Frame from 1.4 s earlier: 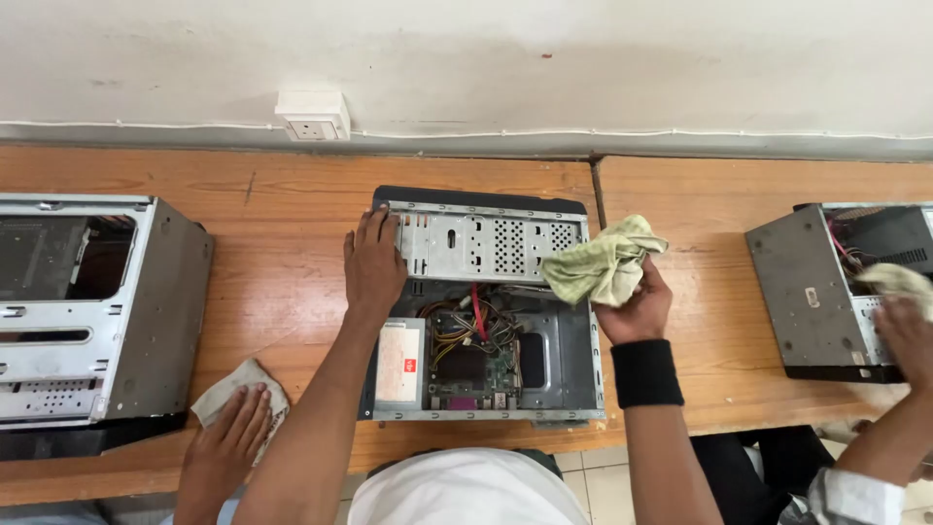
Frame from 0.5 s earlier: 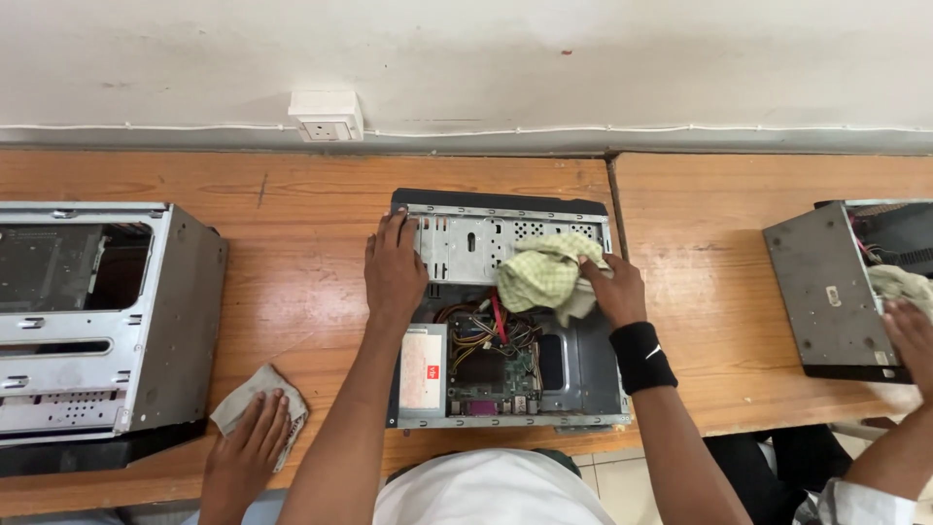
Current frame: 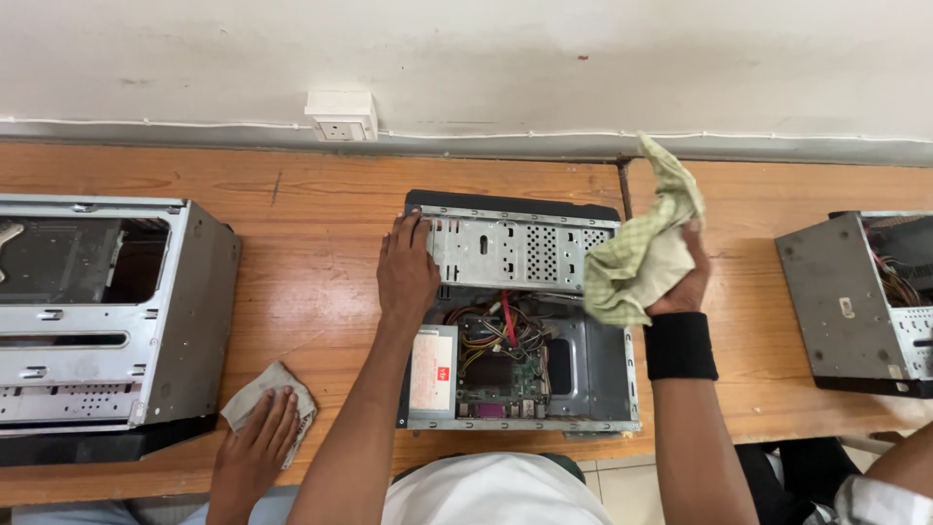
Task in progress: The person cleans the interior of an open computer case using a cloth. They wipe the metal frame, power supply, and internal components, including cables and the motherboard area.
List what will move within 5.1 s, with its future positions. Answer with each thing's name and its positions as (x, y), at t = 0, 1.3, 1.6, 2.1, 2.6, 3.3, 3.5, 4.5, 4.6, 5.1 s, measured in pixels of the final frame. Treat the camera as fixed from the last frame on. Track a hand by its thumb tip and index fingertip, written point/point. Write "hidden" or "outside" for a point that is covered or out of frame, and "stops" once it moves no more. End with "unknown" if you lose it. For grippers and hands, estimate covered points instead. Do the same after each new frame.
green and white checked cloth: (641, 251) (580, 218) (425, 213) (590, 235) (617, 302) (492, 203) (422, 191) (621, 292) (622, 306) (585, 349)
left hand: (425, 255)/(425, 221) (416, 242)/(414, 207) (418, 245)/(413, 209) (428, 252)/(433, 228) (427, 250)/(438, 229) (419, 244)/(422, 206) (420, 236)/(410, 201) (421, 244)/(426, 211) (421, 243)/(425, 208) (423, 243)/(406, 207)
right hand: (685, 223)/(652, 209) (554, 251)/(577, 236) (433, 274)/(428, 246) (581, 273)/(580, 258) (665, 285)/(656, 295) (503, 211)/(497, 190) (438, 215)/(428, 194) (627, 301)/(627, 287) (629, 319)/(630, 304) (595, 389)/(591, 372)

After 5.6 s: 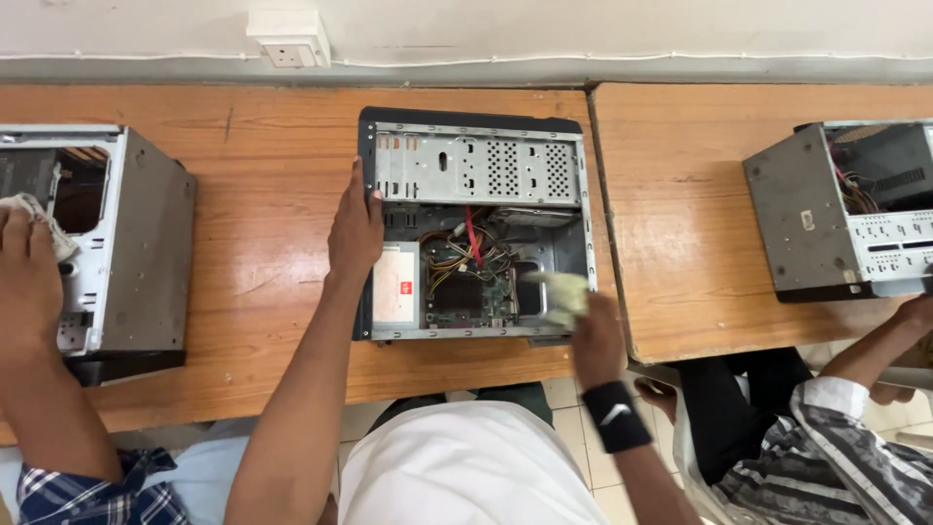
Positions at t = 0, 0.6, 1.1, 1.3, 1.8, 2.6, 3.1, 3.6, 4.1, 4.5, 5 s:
green and white checked cloth: (564, 299) (581, 303) (461, 319) (414, 326) (530, 316) (392, 329) (360, 217) (372, 221) (382, 225) (378, 186) (484, 178)
left hand: (376, 192)/(355, 158) (375, 192)/(356, 158) (379, 190)/(359, 157) (381, 193)/(351, 167) (368, 204)/(361, 188) (365, 206)/(361, 187) (337, 189)/(364, 189) (335, 187)/(361, 197) (355, 203)/(371, 210) (357, 199)/(364, 208) (361, 196)/(355, 194)
right hand: (582, 312)/(581, 296) (604, 327)/(604, 305) (483, 339)/(471, 316) (415, 328)/(401, 312) (546, 322)/(548, 309) (394, 347)/(375, 341) (369, 219)/(356, 220) (371, 187)/(362, 183) (378, 191)/(370, 183) (345, 135)/(346, 129) (492, 154)/(498, 138)

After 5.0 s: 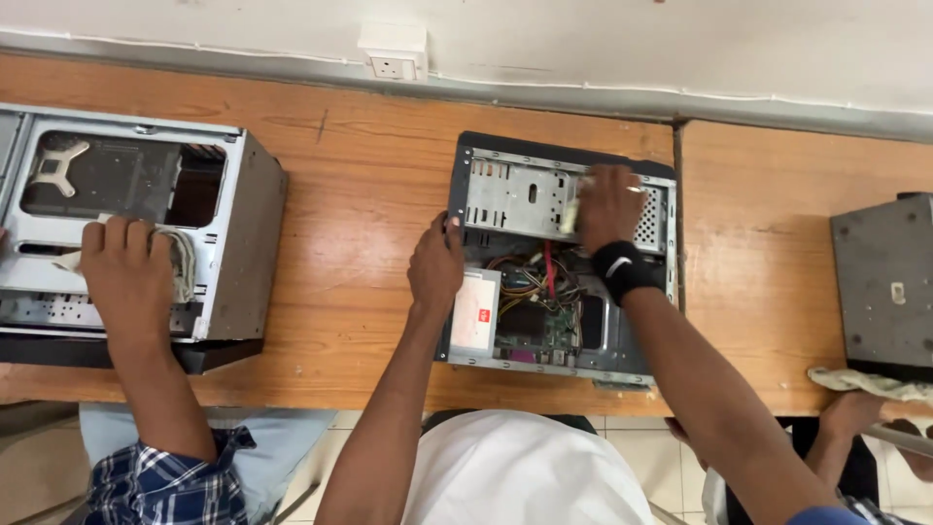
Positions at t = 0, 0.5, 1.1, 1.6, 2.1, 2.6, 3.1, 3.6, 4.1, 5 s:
green and white checked cloth: (573, 213) (614, 248) (632, 259) (602, 250) (636, 252) (658, 252) (652, 272) (640, 329) (630, 278) (601, 336)
red SATA cable: (548, 265) (548, 265) (548, 265) (548, 265) (548, 265) (548, 265) (548, 265) (552, 266) (552, 279) (557, 285)
left hand: (454, 221)/(444, 215) (454, 225)/(446, 220) (464, 237)/(454, 230) (464, 237)/(454, 228) (483, 239)/(454, 201) (476, 245)/(469, 202) (514, 272)/(510, 239) (554, 280)/(549, 269) (573, 325)/(552, 334) (555, 321)/(555, 300)
right hand: (586, 190)/(594, 175) (629, 229)/(647, 224) (650, 260)/(655, 238) (609, 245)/(602, 230) (639, 250)/(647, 226) (660, 256)/(674, 226) (657, 291)/(679, 288) (662, 332)/(689, 317) (655, 282)/(649, 265) (605, 340)/(593, 322)

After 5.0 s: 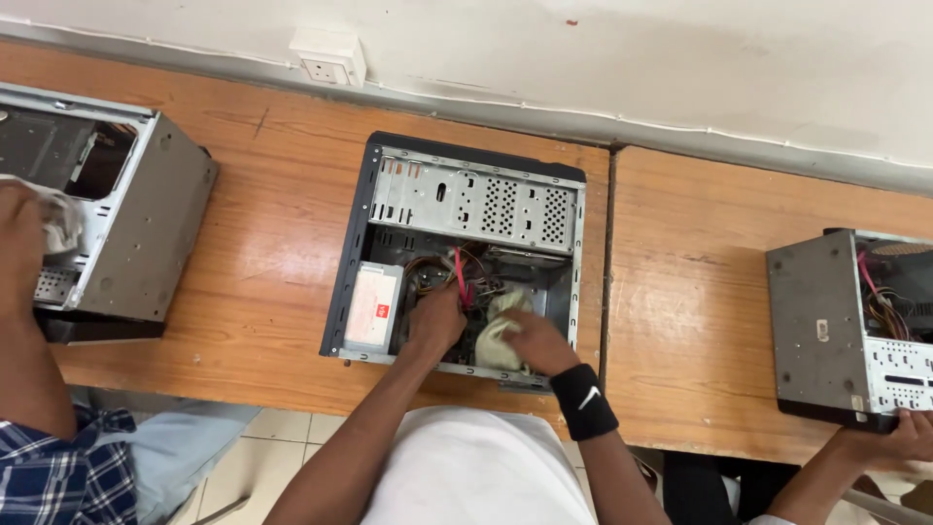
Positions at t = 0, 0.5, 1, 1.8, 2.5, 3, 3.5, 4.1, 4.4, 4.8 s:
green and white checked cloth: (500, 332) (506, 321) (490, 323) (503, 309) (500, 290) (496, 293) (481, 302) (473, 296) (517, 248) (523, 215)
red SATA cable: (461, 277) (467, 269) (461, 271) (476, 267) (463, 253) (457, 252) (461, 254) (460, 252) (469, 255) (468, 256)
left hand: (456, 314)/(458, 293) (461, 292)/(469, 259) (471, 315)/(468, 290) (475, 300)/(490, 276) (471, 268)/(469, 262) (463, 266)/(464, 261) (468, 268)/(471, 266) (450, 257)/(455, 252) (467, 289)/(475, 264) (465, 282)/(468, 267)
right hand: (501, 335)/(495, 318) (507, 299)/(508, 271) (497, 352)/(494, 307) (507, 296)/(514, 292) (509, 273)/(504, 266) (474, 294)/(475, 267) (482, 288)/(480, 268) (469, 277)/(476, 263) (540, 220)/(547, 205) (559, 229)/(564, 208)

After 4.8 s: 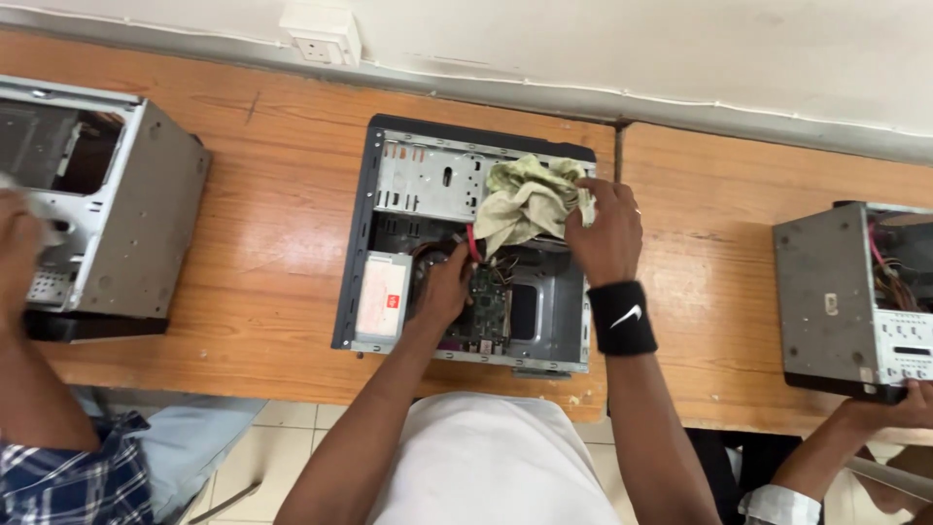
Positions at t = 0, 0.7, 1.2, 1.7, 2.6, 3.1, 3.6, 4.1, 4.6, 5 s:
green and white checked cloth: (531, 201) (529, 202) (529, 202) (529, 202) (529, 202) (529, 202) (507, 210) (594, 317) (574, 318) (607, 316)
red SATA cable: (472, 244) (475, 245) (474, 243) (474, 242) (494, 288) (497, 301) (467, 276) (486, 282) (496, 274) (495, 271)
left hand: (470, 270)/(473, 255) (475, 265)/(471, 249) (477, 262)/(475, 261) (479, 260)/(473, 255) (490, 292)/(479, 279) (503, 316)/(506, 297) (495, 322)/(500, 315) (531, 325)/(542, 306) (534, 332)/(546, 297) (541, 324)/(552, 300)
right hand: (567, 214)/(572, 193) (485, 276)/(497, 274) (488, 272)/(494, 270) (489, 275)/(493, 265) (507, 358)/(509, 356) (552, 326)/(545, 348) (504, 213)/(518, 183) (619, 319)/(623, 278) (549, 321)/(576, 296) (622, 311)/(615, 287)

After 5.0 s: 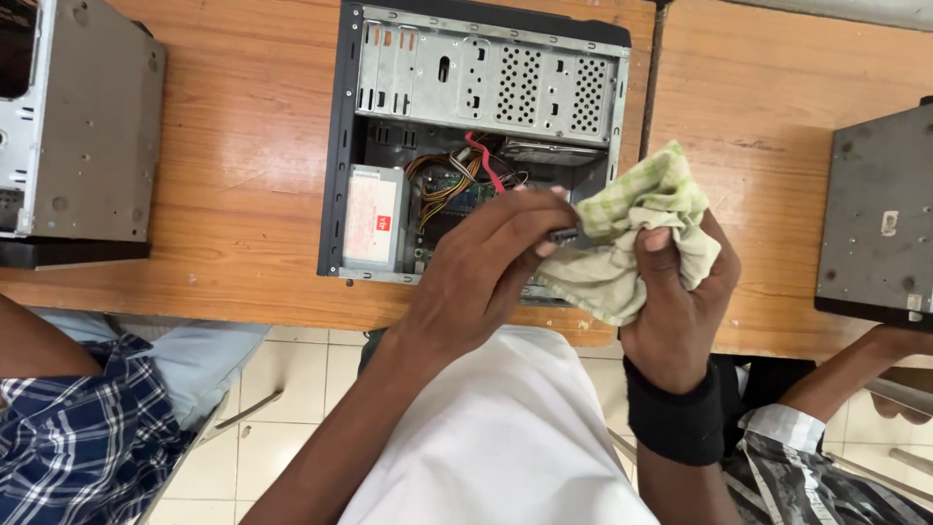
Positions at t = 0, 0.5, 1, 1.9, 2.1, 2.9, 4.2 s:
green and white checked cloth: (634, 233) (614, 224) (618, 237) (640, 228) (615, 240) (615, 214) (611, 256)
red SATA cable: (494, 178) (482, 166) (490, 173) (499, 182) (492, 176) (486, 183) (505, 200)
left hand: (552, 244)/(567, 214) (545, 219)/(556, 191) (554, 248)/(560, 217) (551, 265)/(568, 235) (543, 239)/(555, 211) (531, 239)/(545, 215) (554, 277)/(573, 255)
right hand: (655, 227)/(647, 196) (618, 236)/(624, 187) (618, 226)/(621, 204) (685, 212)/(625, 200) (653, 252)/(596, 200) (639, 206)/(618, 181) (651, 239)/(596, 233)

